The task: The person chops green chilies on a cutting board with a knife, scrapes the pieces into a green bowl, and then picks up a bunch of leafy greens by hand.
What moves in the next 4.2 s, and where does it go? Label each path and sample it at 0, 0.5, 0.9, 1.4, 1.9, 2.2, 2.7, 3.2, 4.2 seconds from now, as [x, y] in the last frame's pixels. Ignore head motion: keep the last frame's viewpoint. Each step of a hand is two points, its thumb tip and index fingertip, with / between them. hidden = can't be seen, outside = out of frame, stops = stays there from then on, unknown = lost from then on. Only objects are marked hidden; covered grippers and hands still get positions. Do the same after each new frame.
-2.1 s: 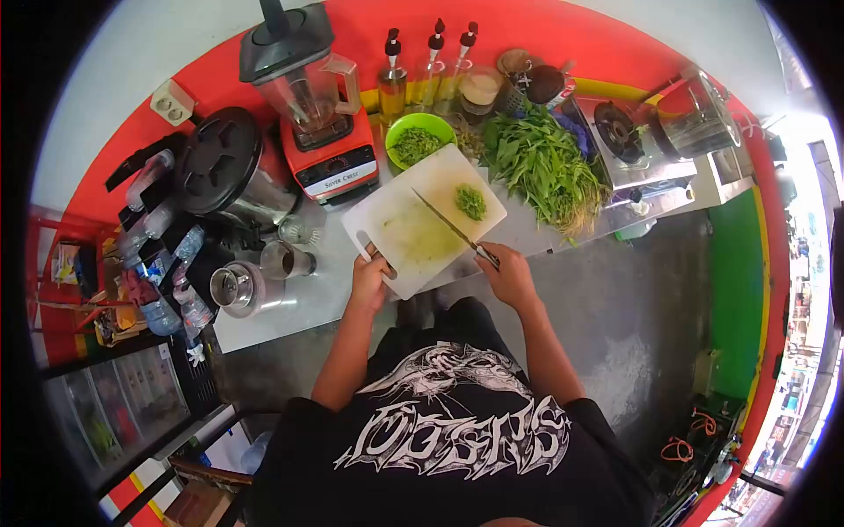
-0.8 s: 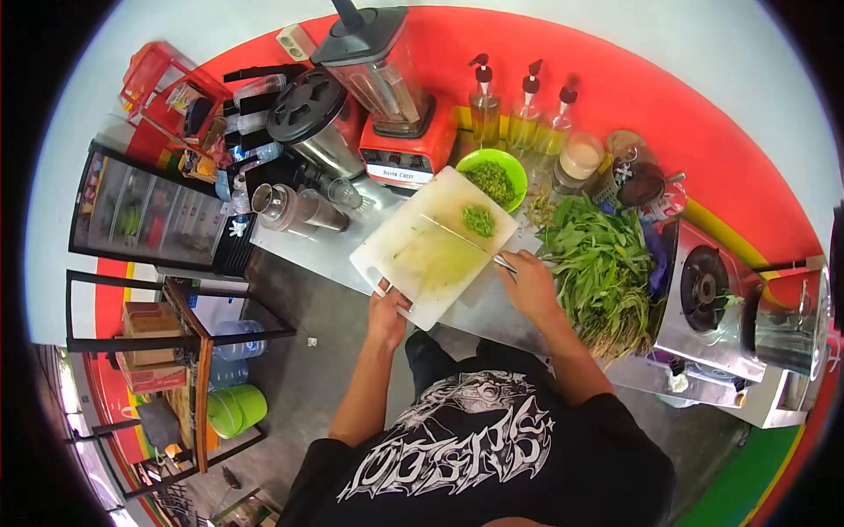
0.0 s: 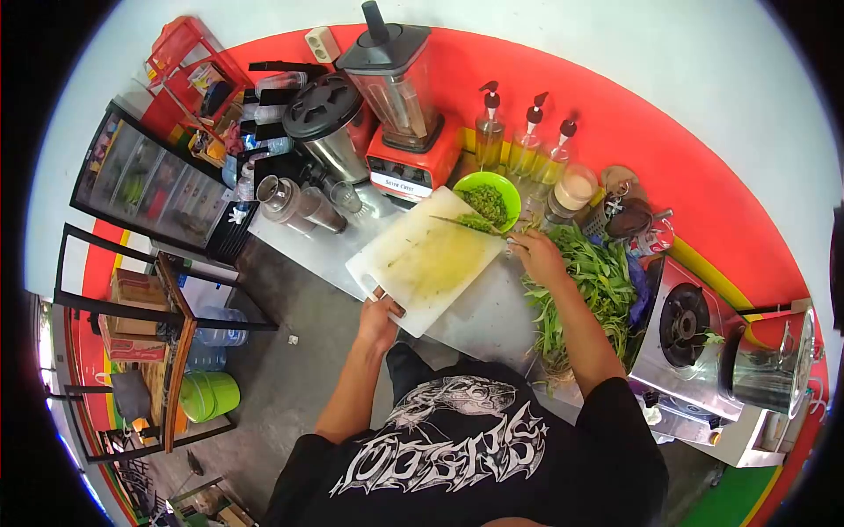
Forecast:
white plastic cutting board: [426, 260] [432, 262] [435, 261] [427, 263] [423, 262] [418, 261] [430, 273] [450, 270] [452, 274]
steel kitchen knife: [480, 229] [482, 225] [443, 261] [487, 227] [467, 262] [487, 237] [494, 208] [491, 205] [495, 200]
small pile of chopped green chilies: [476, 223] [485, 207] hidden hidden hidden hidden hidden hidden hidden
left hand: [396, 297]/[399, 279] [404, 298]/[408, 279] [403, 299]/[408, 276] [394, 299]/[400, 277] [387, 303]/[393, 279] [382, 305]/[389, 279] [379, 302]/[394, 282] [400, 286]/[416, 267] [403, 284]/[418, 268]
right hand: [513, 245]/[512, 234] [509, 242]/[511, 232] [477, 279]/[478, 266] [512, 243]/[513, 235] [502, 273]/[500, 261] [512, 250]/[512, 239] [512, 229]/[508, 232] [505, 223]/[511, 232] [515, 242]/[512, 212]

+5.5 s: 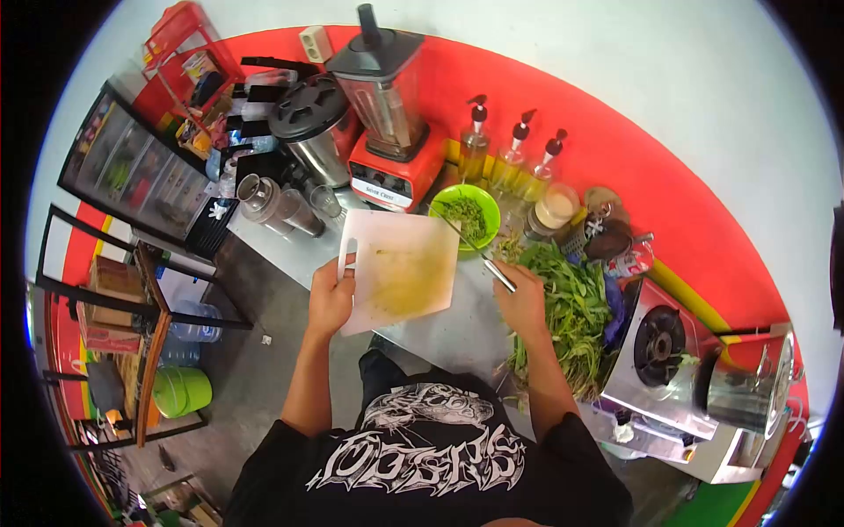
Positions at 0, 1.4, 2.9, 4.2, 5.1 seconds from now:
white plastic cutting board: [398, 269] [381, 254] [427, 290] [417, 283] [417, 283]
steel kitchen knife: [480, 254] [481, 265] [468, 322] [483, 329] [483, 329]
sprig of leafy greens: hidden hidden hidden [590, 374] [577, 350]
left hand: [348, 277]/[361, 255] [322, 240]/[340, 222] [380, 258]/[383, 242] [568, 364]/[573, 364] [570, 361]/[577, 352]
right hand: [498, 279]/[498, 257] [485, 302]/[495, 294] [450, 349]/[473, 334] [592, 379]/[597, 378] [580, 362]/[578, 361]

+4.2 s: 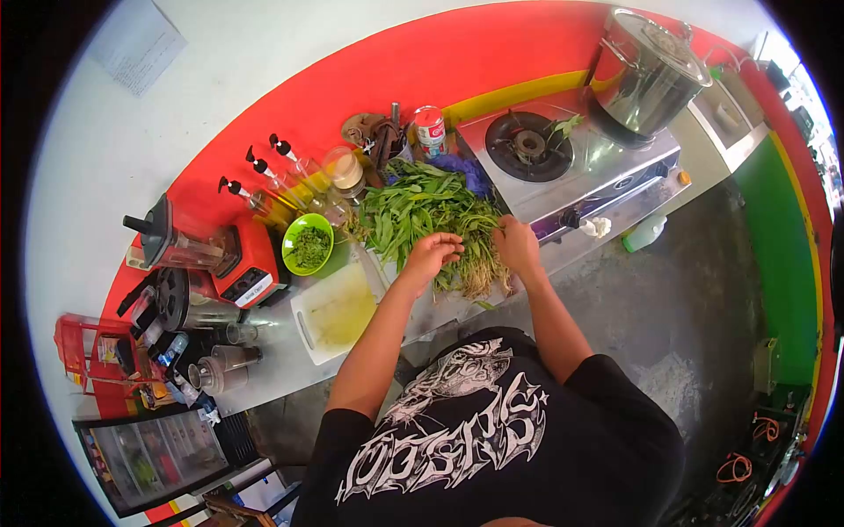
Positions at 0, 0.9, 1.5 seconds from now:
sprig of leafy greens: [491, 227] [420, 229] [344, 281]
left hand: [453, 242]/[460, 237] [421, 242]/[424, 229] [341, 289]/[343, 280]
right hand: [497, 227]/[502, 222] [433, 232]/[434, 233] [358, 279]/[358, 272]

